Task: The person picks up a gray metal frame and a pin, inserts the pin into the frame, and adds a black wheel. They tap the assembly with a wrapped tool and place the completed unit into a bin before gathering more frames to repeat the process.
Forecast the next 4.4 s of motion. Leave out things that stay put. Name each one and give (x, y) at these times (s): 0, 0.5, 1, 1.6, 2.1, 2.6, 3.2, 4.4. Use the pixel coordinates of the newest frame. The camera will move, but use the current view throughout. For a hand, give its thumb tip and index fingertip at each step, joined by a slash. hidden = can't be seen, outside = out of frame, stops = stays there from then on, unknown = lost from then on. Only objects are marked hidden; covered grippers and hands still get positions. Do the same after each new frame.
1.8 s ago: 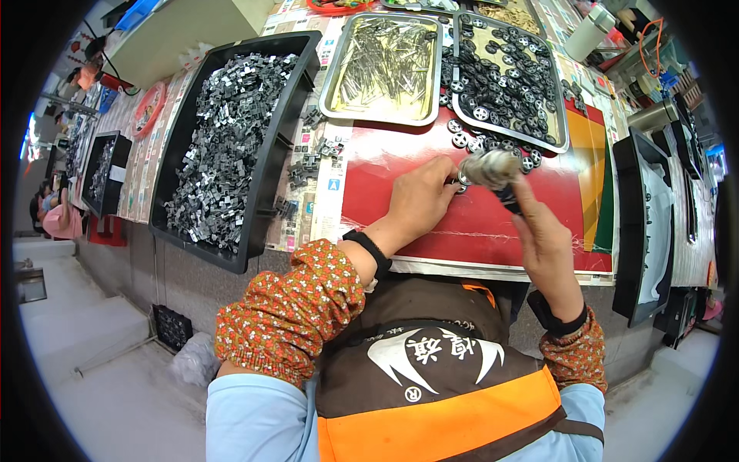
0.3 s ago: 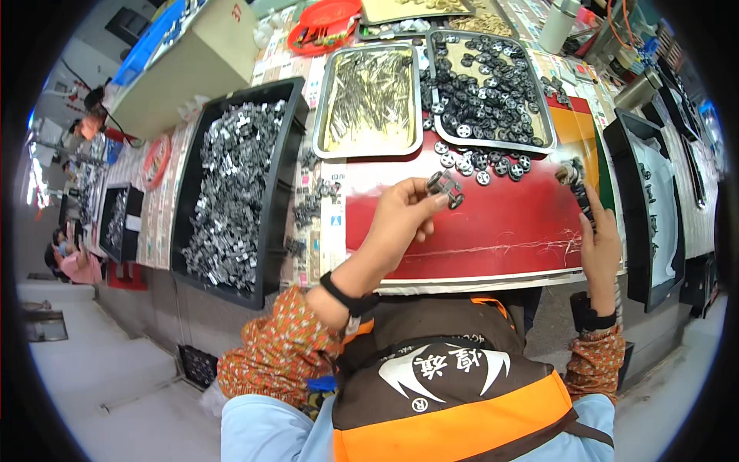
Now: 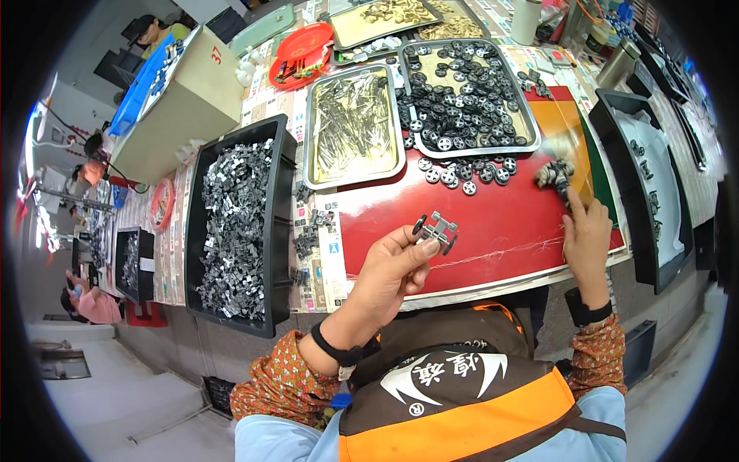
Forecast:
gray metal frame with black wheels: (436, 232) (431, 247) (441, 255) (674, 192) hidden hidden hidden hidden
gray metal frame: hidden (324, 219) (324, 219) (324, 219) (330, 223) (336, 230) (338, 231) (392, 254)
left hand: (434, 239)/(430, 240) (427, 257)/(421, 256) (438, 265)/(430, 260) (325, 241)/(322, 226) (330, 232)/(322, 217) (336, 235)/(331, 225) (329, 234)/(336, 219) (384, 256)/(389, 241)
right hand: (567, 216)/(569, 189) (438, 269)/(438, 259) (445, 276)/(448, 255) (676, 201)/(680, 193) (400, 155)/(401, 155) (364, 156)/(359, 157) (360, 154)/(363, 151) (430, 247)/(428, 243)

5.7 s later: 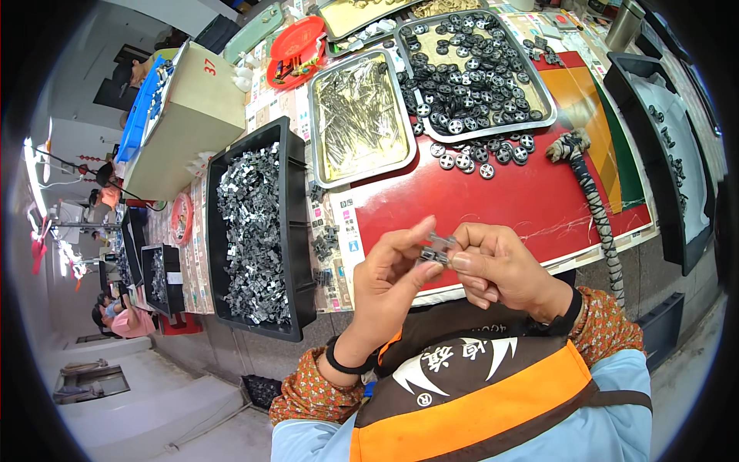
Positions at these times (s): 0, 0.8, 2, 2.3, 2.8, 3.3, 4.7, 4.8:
gray metal frame: (438, 248) (446, 248) (433, 218) (445, 201) (450, 192) (456, 194) (463, 193) (464, 193)
thin metal pin: (446, 259) (453, 258) (431, 227) hidden hidden hidden hidden hidden
left hand: (435, 265)/(427, 219) (447, 263)/(435, 225) (432, 229)/(424, 220) (446, 209)/(437, 206) (450, 200)/(443, 200) (454, 202)/(447, 201) (463, 202)/(452, 199) (463, 202)/(452, 197)
right hand: (456, 252)/(455, 263) (461, 257)/(463, 261) (476, 205)/(474, 194) (480, 209)/(480, 191) (483, 220)/(485, 204) (484, 217)/(486, 203) (511, 158)/(507, 150) (511, 155)/(506, 149)

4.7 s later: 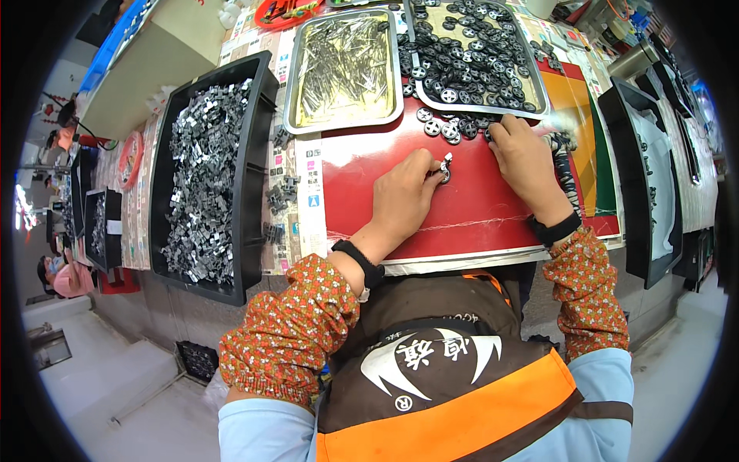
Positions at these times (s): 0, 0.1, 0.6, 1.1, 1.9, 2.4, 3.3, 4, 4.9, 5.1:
cloth-wrapped hammer: (566, 176) (566, 176) (566, 176) (566, 176) (566, 176) (566, 176) (566, 176) (566, 176) (571, 167) (546, 174)
black wheel with silver spokes: hidden hidden (498, 134) (500, 129) (500, 127) (455, 158) (450, 161) (452, 160) (451, 166) (448, 165)
right hand: (498, 142)/(496, 134) (498, 139)/(495, 132) (498, 137)/(497, 131) (496, 131)/(498, 122) (497, 127)/(497, 120) (464, 162)/(460, 153) (463, 163)/(457, 155) (465, 180)/(455, 168) (569, 176)/(578, 164) (545, 184)/(550, 147)

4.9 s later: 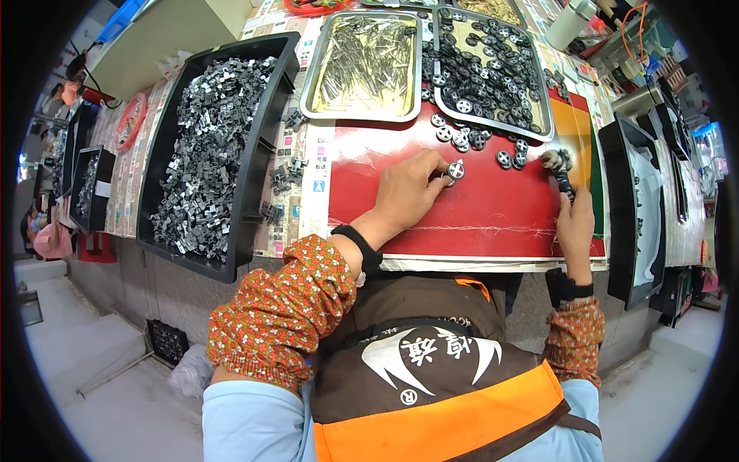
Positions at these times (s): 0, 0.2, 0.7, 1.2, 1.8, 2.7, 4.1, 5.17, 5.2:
cloth-wrapped hammer: (566, 188) (545, 189) (499, 176) (486, 192) (501, 183) (571, 204) stops
gray metal frame: (449, 176) (447, 175) (448, 176) (448, 175) (447, 173) (449, 198) (660, 217) hidden hidden
black wheel with silver spokes: (449, 181) (447, 181) hidden hidden hidden (433, 190) hidden hidden hidden
black wheel with silver spokes: (456, 171) (454, 170) (457, 172) (456, 170) (454, 169) (460, 216) hidden hidden hidden
left hand: (449, 178)/(441, 171) (446, 179)/(439, 172) (448, 179)/(441, 171) (447, 178)/(440, 172) (446, 176)/(439, 170) (446, 206)/(439, 206) (345, 190)/(350, 181) (298, 221)/(304, 195) (301, 228)/(310, 205)
right hand: (562, 196)/(572, 186) (542, 199)/(551, 166) (502, 192)/(506, 147) (488, 206)/(491, 162) (505, 198)/(506, 155) (475, 220)/(467, 208) (657, 242)/(664, 230) unknown

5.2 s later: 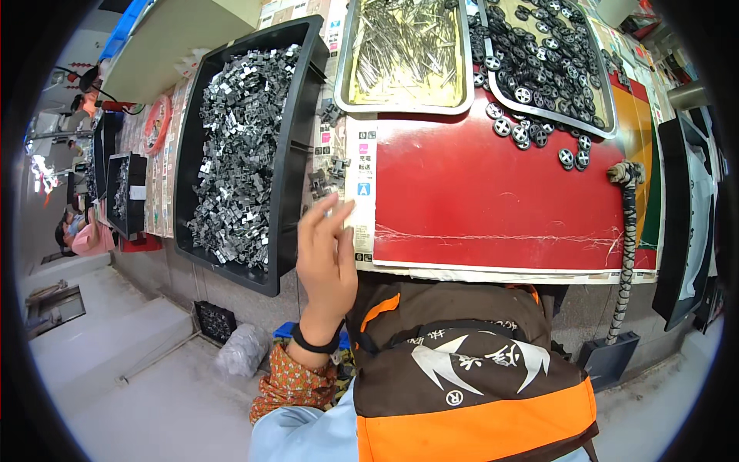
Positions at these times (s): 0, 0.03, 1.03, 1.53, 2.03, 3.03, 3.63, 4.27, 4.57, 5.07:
left hand: (342, 229)/(345, 203) (345, 238)/(353, 215) (353, 385)/(355, 382) (360, 390)/(362, 386) (360, 392)/(362, 389) (356, 387)/(357, 383) (355, 382)/(355, 378) (350, 371)/(350, 366) (346, 320)/(348, 313) (322, 206)/(308, 177)

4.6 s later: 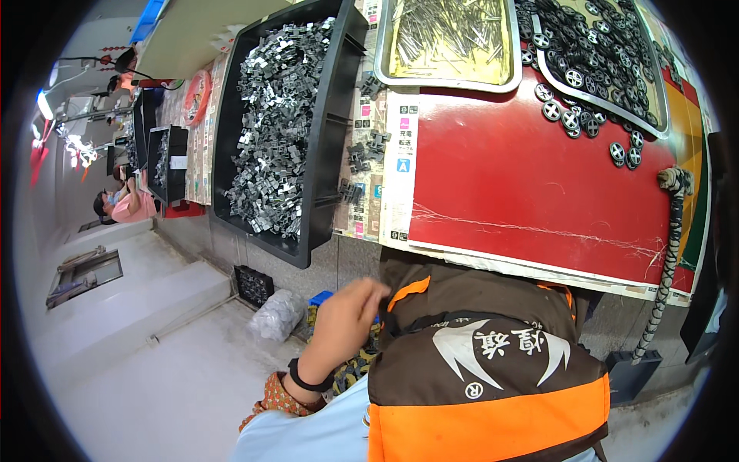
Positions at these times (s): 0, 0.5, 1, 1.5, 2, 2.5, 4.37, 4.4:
gray metal frame: (351, 192) (354, 182) (357, 173) (360, 165) (378, 176) (379, 180) (498, 226) (500, 222)
thin metal pin: hidden hidden hidden hidden hidden (502, 174) (517, 239) (518, 236)
left hand: (373, 298)/(376, 292) (355, 181)/(342, 150) (367, 169)/(353, 151) (377, 179)/(371, 163) (374, 182)/(361, 152) (372, 188)/(369, 166) (502, 253)/(513, 197) (501, 249)/(508, 201)

